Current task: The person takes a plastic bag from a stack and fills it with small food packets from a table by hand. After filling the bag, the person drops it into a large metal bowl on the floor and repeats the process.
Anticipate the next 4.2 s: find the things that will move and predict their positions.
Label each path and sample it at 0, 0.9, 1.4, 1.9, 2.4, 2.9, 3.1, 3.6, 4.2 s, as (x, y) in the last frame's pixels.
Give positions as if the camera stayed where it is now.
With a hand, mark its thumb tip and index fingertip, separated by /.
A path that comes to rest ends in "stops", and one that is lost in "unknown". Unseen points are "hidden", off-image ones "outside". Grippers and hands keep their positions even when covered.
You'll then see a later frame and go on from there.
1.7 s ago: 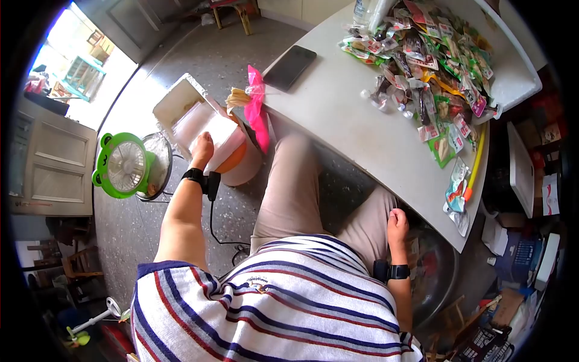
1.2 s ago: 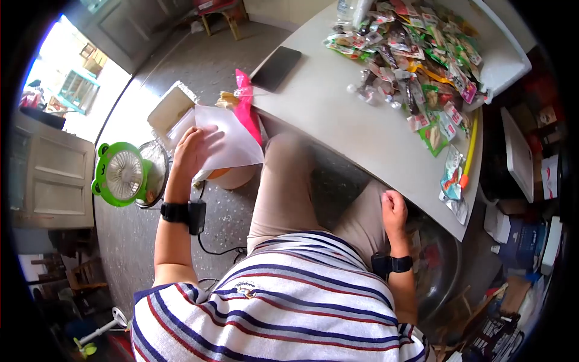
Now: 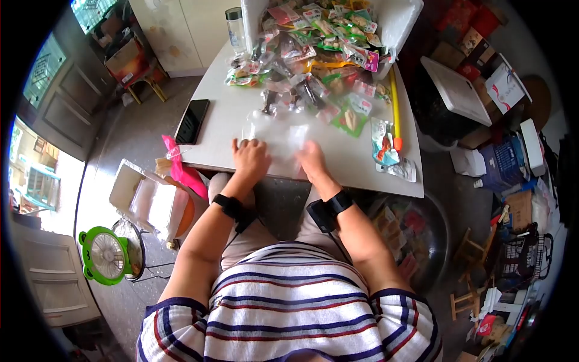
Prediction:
clear plastic bag: (276, 140) (280, 139) (281, 138) (266, 130) (272, 128) (268, 135) (275, 136) (293, 141) (295, 139)
clear packet of dark meat: (312, 93) (312, 93) (312, 93) (312, 93) (313, 96) (339, 121) (340, 153) (322, 171) (309, 154)
left hand: (267, 156)/(261, 148) (301, 162)/(293, 154) (273, 141)/(272, 142) (280, 154)/(276, 152) (285, 158)/(283, 150) (288, 158)/(284, 158) (291, 157)/(288, 157) (301, 155)/(300, 155) (289, 165)/(290, 161)
right hand: (296, 151)/(299, 145) (295, 142)/(294, 141) (297, 141)/(295, 142) (321, 117)/(325, 114) (320, 115)/(329, 105) (346, 135)/(347, 131) (357, 163)/(354, 158) (340, 170)/(334, 167) (321, 156)/(316, 151)

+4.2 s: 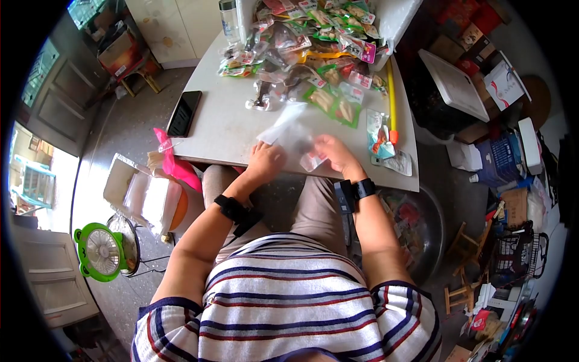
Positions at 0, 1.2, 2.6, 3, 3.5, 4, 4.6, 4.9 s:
clear plastic bag: (288, 131) (262, 129) (255, 130) (248, 126) (242, 124) (245, 127) stops
clear packet of dark meat: (302, 147) (282, 133) (262, 125) (253, 122) (245, 122) (248, 123) stops
clear packet of brown meat: (292, 82) (292, 82) (292, 82) (292, 82) (292, 82) (316, 117) (314, 165) (320, 184)
left hand: (282, 158)/(283, 153) (286, 160)/(278, 146) (281, 161)/(279, 155) (271, 155)/(270, 152) (272, 153)/(270, 147) (270, 152)/(269, 153) (300, 190)/(305, 174) (299, 189)/(303, 177)
right hand: (314, 148)/(310, 144) (310, 136)/(308, 130) (293, 131)/(291, 133) (288, 127)/(287, 126) (287, 96)/(288, 100) (336, 135)/(333, 132) (340, 166)/(340, 156) (344, 175)/(340, 169)

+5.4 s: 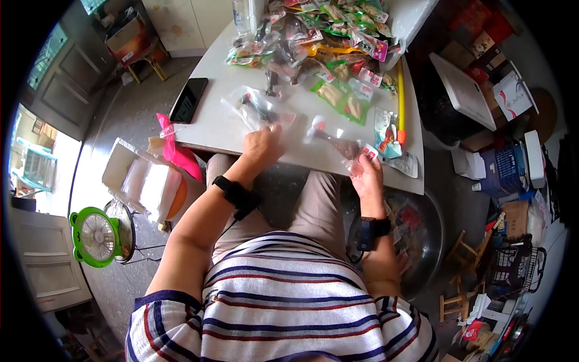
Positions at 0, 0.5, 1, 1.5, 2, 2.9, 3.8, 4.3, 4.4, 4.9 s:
clear plastic bag: (259, 110) (260, 113) (259, 112) (260, 114) (249, 118) (244, 121) (317, 196) (403, 221) (406, 226) (394, 268)
clear packet of dark meat: (261, 109) (262, 112) (262, 110) (262, 112) (258, 114) (250, 117) (349, 181) (402, 219) (406, 224) hidden
clear packet of brown meat: (342, 146) (321, 149) (317, 144) (282, 132) (252, 129) (241, 130) (345, 190) (396, 222) (400, 228) hidden
left hand: (282, 146)/(275, 132) (278, 140)/(277, 139) (275, 139)/(272, 139) (276, 143)/(274, 142) (271, 154)/(270, 152) (262, 161)/(265, 152) (298, 180)/(309, 179) (263, 187)/(265, 187) (261, 192)/(263, 191) (265, 193)/(269, 190)
right hand: (362, 155)/(362, 148) (339, 158)/(339, 154) (332, 151)/(333, 149) (291, 134)/(286, 129) (280, 133)/(279, 133) (285, 126)/(287, 117) (323, 202)/(328, 193) (405, 223)/(403, 224) (408, 226)/(407, 228) (404, 268)/(406, 267)

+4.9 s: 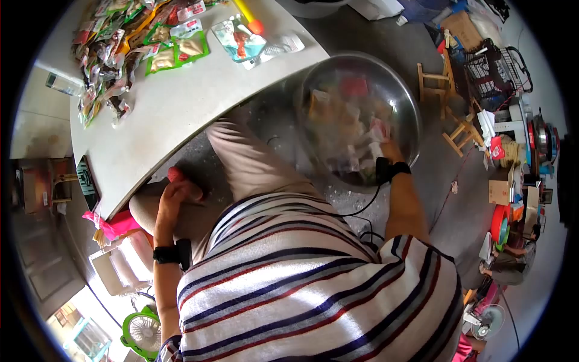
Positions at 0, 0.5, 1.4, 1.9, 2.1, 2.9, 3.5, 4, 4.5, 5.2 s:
clear plastic bag: (369, 145) (364, 159) hidden hidden hidden hidden hidden hidden hidden hidden
clear plastic bag: hidden hidden (126, 263) (133, 259) (131, 263) (110, 199) (137, 141) (136, 143) (127, 141) (132, 140)
green food packet: (190, 43) (190, 43) (190, 43) (190, 43) (190, 43) (190, 43) (190, 43) (190, 43) (190, 43) (170, 90)
left hand: (184, 190)/(186, 184) (182, 189)/(185, 185) (129, 258)/(127, 259) (132, 267)/(135, 266) (124, 274)/(127, 273) (85, 227)/(87, 223) (139, 151)/(137, 149) (144, 147)/(143, 148) (135, 148)/(138, 149) (144, 147)/(143, 148)
right hand: (381, 137)/(383, 134) (368, 167)/(369, 166) (229, 135)/(228, 131) (225, 141)/(223, 138) (220, 143)/(219, 138) (143, 170)/(142, 172) (142, 143)/(143, 137) (136, 140)/(140, 143) (155, 82)/(158, 78) (176, 109)/(171, 101)

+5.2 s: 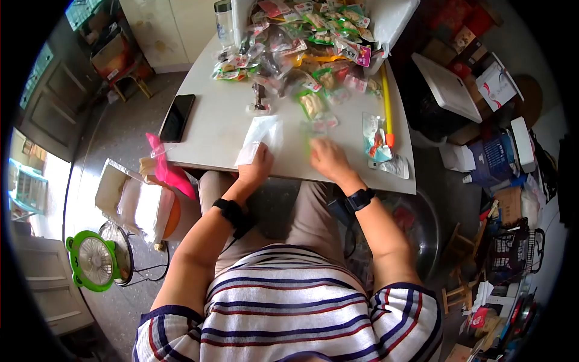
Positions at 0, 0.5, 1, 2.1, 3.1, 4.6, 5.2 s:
clear plastic bag: (262, 138) (265, 141) (265, 142) (267, 143) (262, 151) (241, 141) (240, 138)
green food packet: (317, 134) (319, 152) (300, 158) (317, 156) (276, 156) (252, 139) (243, 136)
left hand: (268, 153)/(265, 152) (272, 155)/(268, 154) (274, 156)/(269, 155) (275, 157)/(271, 155) (259, 160)/(259, 155) (262, 170)/(260, 168) (265, 166)/(261, 163)
right hand: (314, 153)/(315, 145) (333, 151)/(335, 143) (303, 180)/(300, 178) (334, 152)/(328, 145) (287, 155)/(285, 158) (274, 144)/(271, 144) (312, 126)/(320, 118)

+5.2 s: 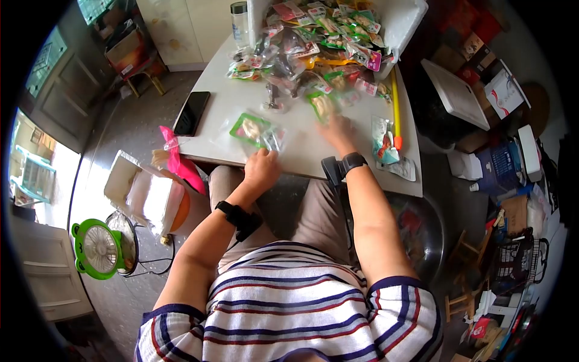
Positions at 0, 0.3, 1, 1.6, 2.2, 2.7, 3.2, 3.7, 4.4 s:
green food packet: (256, 132) (255, 131) (250, 131) (251, 131) (251, 132) (251, 128) (254, 129) (252, 123) (249, 122)
green food packet: (323, 108) (317, 125) (320, 127) (306, 148) (286, 144) (257, 148) (242, 144) (239, 139) (234, 138)
left hand: (276, 162)/(273, 159) (275, 163)/(271, 161) (276, 159)/(271, 159) (275, 155)/(272, 156) (277, 155)/(274, 157) (276, 164)/(272, 164) (275, 165)/(272, 156) (270, 159)/(270, 146) (269, 161)/(270, 148)
right hand: (323, 126)/(330, 119) (328, 150)/(332, 142) (334, 129)/(336, 126) (325, 151)/(324, 144) (302, 147)/(298, 141) (285, 153)/(281, 152) (284, 148)/(281, 149) (331, 95)/(333, 93) (257, 74)/(259, 73)

